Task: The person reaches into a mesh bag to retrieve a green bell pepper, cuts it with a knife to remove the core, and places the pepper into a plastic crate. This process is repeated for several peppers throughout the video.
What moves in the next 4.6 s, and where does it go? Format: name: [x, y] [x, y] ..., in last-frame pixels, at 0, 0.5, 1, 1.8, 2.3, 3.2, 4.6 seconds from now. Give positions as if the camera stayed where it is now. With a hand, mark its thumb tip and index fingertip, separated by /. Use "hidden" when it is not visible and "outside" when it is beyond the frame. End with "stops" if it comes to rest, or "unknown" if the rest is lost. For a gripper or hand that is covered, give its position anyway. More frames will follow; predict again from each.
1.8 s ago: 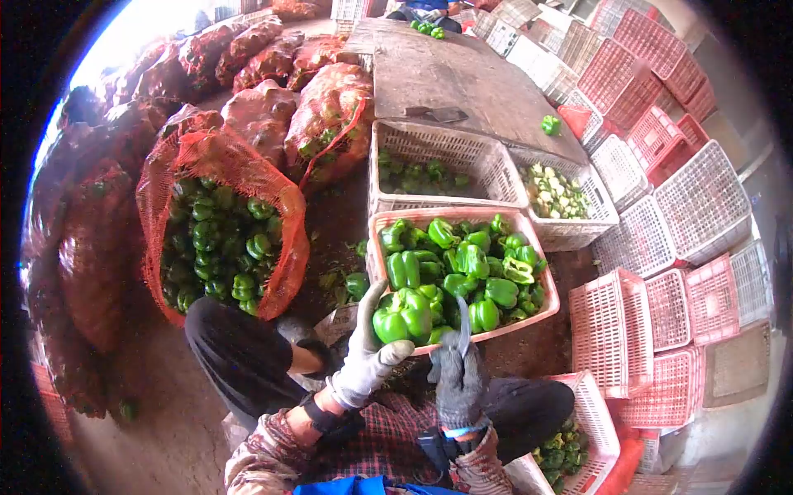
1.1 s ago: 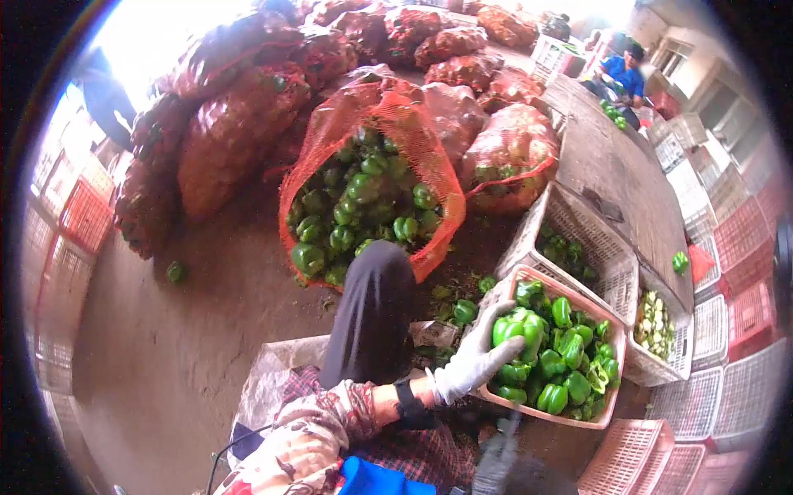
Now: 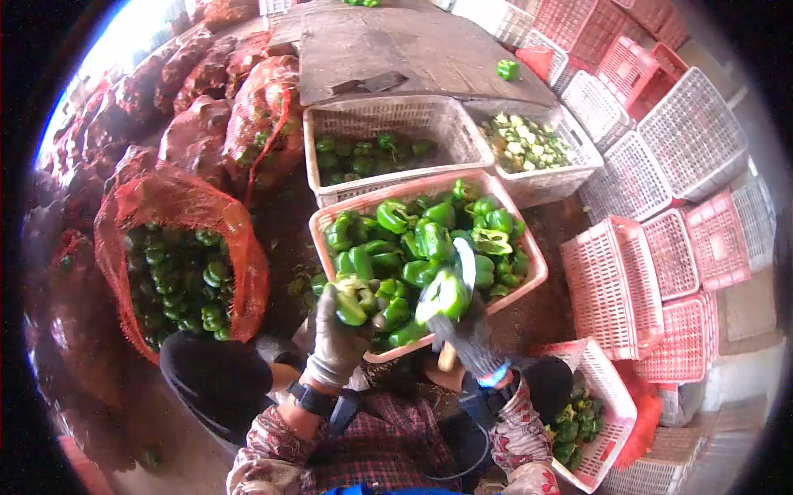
curved knife with wooden handle: [463, 287] [407, 315] [406, 317] [450, 353] [438, 361] [393, 370] [439, 383]
green bell pepper: [353, 301] [385, 327] [388, 335] hidden hidden hidden hidden
large green bell pepper: [183, 366] [183, 366] [183, 366] [183, 366] [183, 362] [119, 378] [303, 369]
left hand: [324, 287]/[360, 278] [392, 358]/[373, 295] [376, 316]/[399, 314] [191, 380]/[170, 367] [196, 368]/[170, 356] [98, 375]/[115, 335] [275, 369]/[285, 298]
right hand: [424, 318]/[442, 271] [382, 335]/[389, 324] [402, 337]/[403, 326] [415, 326]/[425, 312] [414, 358]/[431, 350] [375, 385]/[386, 344] [407, 411]/[412, 383]

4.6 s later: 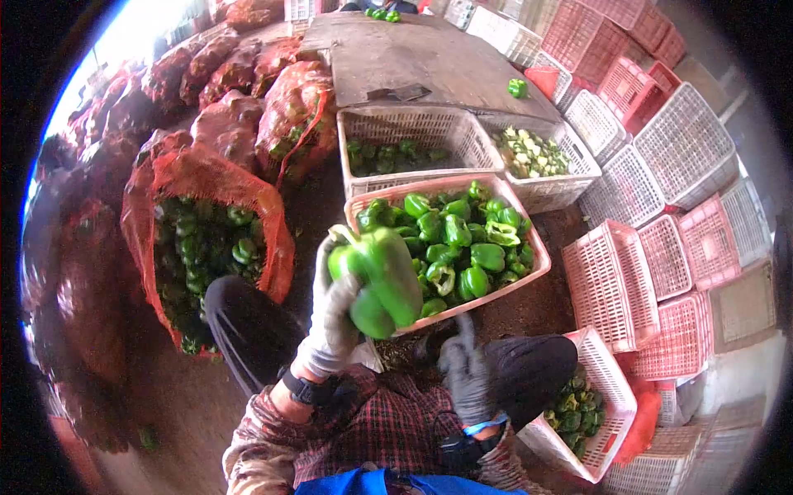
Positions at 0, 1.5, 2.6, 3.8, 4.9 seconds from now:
curved knife with wooden handle: [466, 334] [568, 321] hidden [521, 251] [621, 325]
large green bell pepper: [375, 281] [590, 290] [479, 278] [511, 251] hidden
left hand: [352, 279]/[354, 235] [552, 235]/[547, 196] [455, 270]/[461, 272] [406, 270]/[419, 283] [486, 153]/[500, 171]
right hand: [438, 361]/[442, 335] [587, 300]/[584, 295] [465, 293]/[479, 266] [509, 274]/[523, 241] [609, 324]/[625, 315]

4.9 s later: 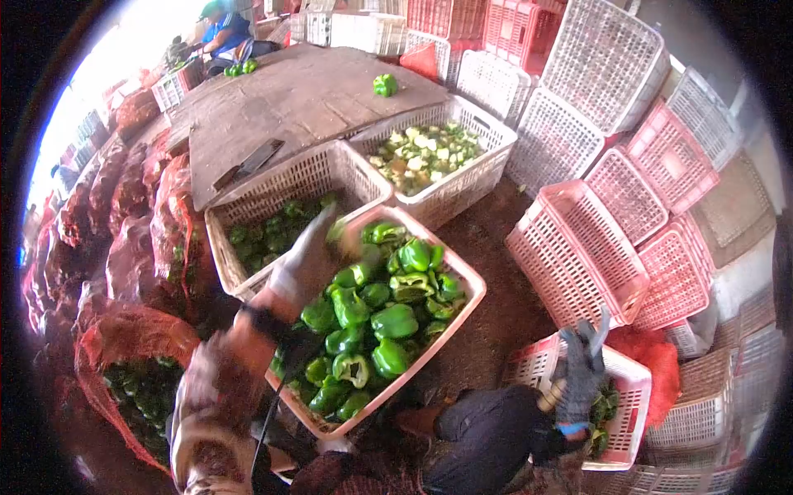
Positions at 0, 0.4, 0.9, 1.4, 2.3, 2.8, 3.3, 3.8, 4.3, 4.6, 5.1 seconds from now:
curved knife with wooden handle: [592, 346] [502, 331] [483, 323] [482, 379] [237, 384] [178, 372] [162, 393] [183, 395] [329, 370] [341, 402] [315, 459]
green bell pepper half: [366, 258] [369, 257] [359, 258] [437, 360] hidden hidden hidden hidden hidden hidden hidden
green bell pepper: hidden hidden hidden hidden hidden hidden [155, 406] [167, 382] [300, 377] [285, 426] [265, 448]
green bell pepper: hidden hidden hidden hidden hidden hidden [178, 430] [195, 421] [285, 359] [356, 353] [356, 353]
left hand: [323, 217]/[353, 226] [378, 256]/[355, 240] [344, 263]/[351, 248] [398, 380]/[427, 342] [162, 426]/[139, 426] [160, 416]/[134, 416] [155, 431]/[144, 415] [158, 433]/[144, 383] [246, 368]/[261, 347] [274, 439]/[270, 394] [291, 472]/[241, 426]
right hand: [575, 352]/[595, 328] [482, 330]/[487, 316] [459, 326]/[462, 313] [438, 398]/[446, 393] [242, 362]/[243, 342] [173, 386]/[171, 375] [148, 403]/[160, 392] [170, 395]/[173, 359] [300, 409]/[320, 347] [322, 433]/[322, 397] [302, 480]/[297, 453]

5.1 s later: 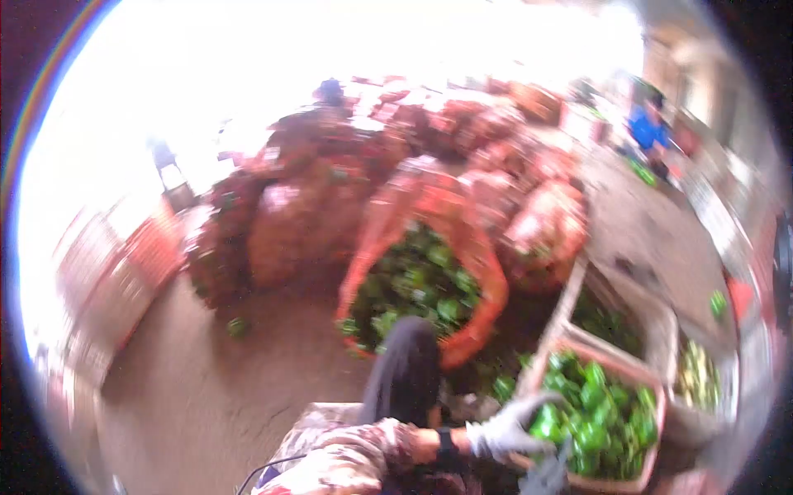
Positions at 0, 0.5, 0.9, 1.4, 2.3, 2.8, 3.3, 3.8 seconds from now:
curved knife with wooden handle: [563, 458] [572, 472] [579, 482] [586, 493] [645, 491] outside [614, 486] hidden
green bell pepper: [554, 423] [538, 419] [534, 470] [566, 494] [633, 489] [597, 489] [608, 472] [682, 392]
left hand: [544, 448]/[558, 399] [538, 424]/[552, 379] [525, 487]/[539, 450] [554, 453]/[560, 461] [639, 475]/[634, 471] [604, 482]/[599, 485] [619, 458]/[610, 477] [611, 376]/[616, 391]
right hand: [542, 458]/[546, 444] [499, 433]/[525, 412] [511, 486]/[540, 460] outside/[565, 487] [614, 493]/[652, 482] outside/[616, 476] [588, 479]/[619, 465] [669, 403]/[694, 391]

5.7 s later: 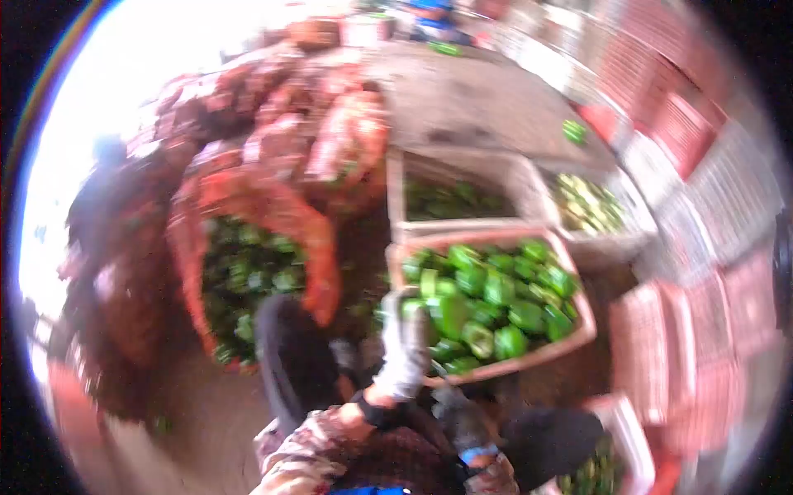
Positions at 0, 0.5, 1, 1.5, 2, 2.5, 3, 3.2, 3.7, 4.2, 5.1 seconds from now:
curved knife with wooden handle: hidden [474, 351] [534, 365] [631, 345] [636, 338] [640, 333] [644, 327] [575, 321] [613, 332] [480, 334] [307, 244]
green bell pepper: [440, 312] [448, 361] [513, 367] [615, 336] [549, 342] [518, 362] [630, 322] [574, 319] hidden hidden hidden
left hand: [419, 309]/[417, 293] [456, 370]/[439, 339] [480, 313]/[501, 327] [554, 280]/[553, 262] [550, 340]/[540, 327] [511, 352]/[514, 351] [533, 300]/[540, 308] [522, 306]/[528, 308] [574, 199]/[573, 199] [254, 333]/[255, 331] [255, 235]/[249, 228]
right hand: [441, 402]/[439, 391] [418, 380]/[427, 348] [518, 379]/[527, 353] [631, 350]/[622, 331] [532, 350]/[568, 327] [502, 379]/[538, 348] [607, 326]/[634, 315] [565, 330]/[577, 314] [600, 345]/[602, 330] [464, 332]/[467, 326] [292, 247]/[305, 235]

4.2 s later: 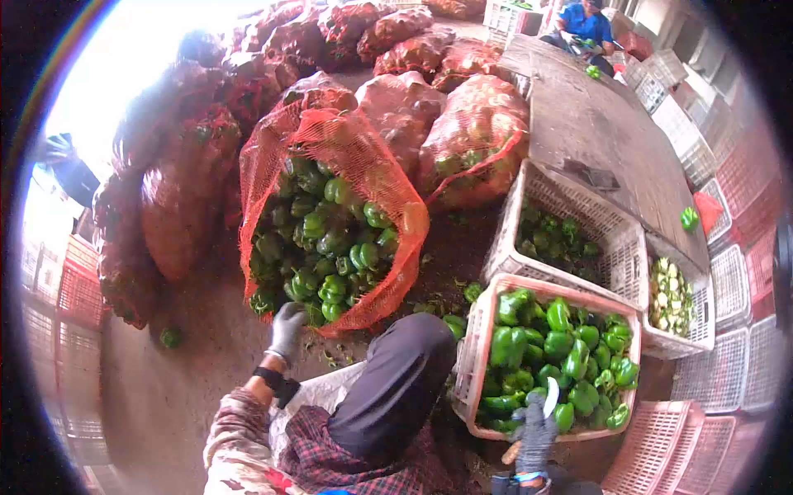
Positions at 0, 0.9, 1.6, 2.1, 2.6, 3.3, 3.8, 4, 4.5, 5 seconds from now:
curved knife with wooden handle: [545, 408] [396, 224] [387, 251] [562, 382] [572, 444] [567, 460] [539, 463] [594, 458] [578, 449] [648, 380]
green bell pepper: hidden [380, 214] [369, 249] [546, 362] [560, 427] [582, 444] [578, 416] [582, 451] [562, 454] [639, 384]
green bell pepper: hidden [338, 210] [342, 221] [559, 321] [569, 378] [569, 378] [569, 378] [569, 378] [569, 378] hidden
green bell pepper: hidden [330, 236] [332, 262] [509, 321] [516, 353] [524, 397] [524, 397] [524, 397] [524, 397] hidden
left hand: [304, 305]/[306, 302] [341, 195]/[334, 182] [326, 228]/[337, 216] [551, 322]/[562, 305] [552, 429]/[585, 389] [573, 467]/[589, 422] [577, 423]/[574, 385] [576, 474]/[591, 411] [558, 470]/[574, 435] [612, 376]/[611, 357]
right hand: [533, 402]/[536, 392] [377, 221]/[396, 213] [359, 264]/[381, 235] [531, 375]/[565, 357] [578, 439]/[562, 427] [558, 470]/[553, 470] [528, 466]/[544, 452] [565, 466]/[603, 437] [547, 470]/[581, 432] [624, 386]/[657, 374]

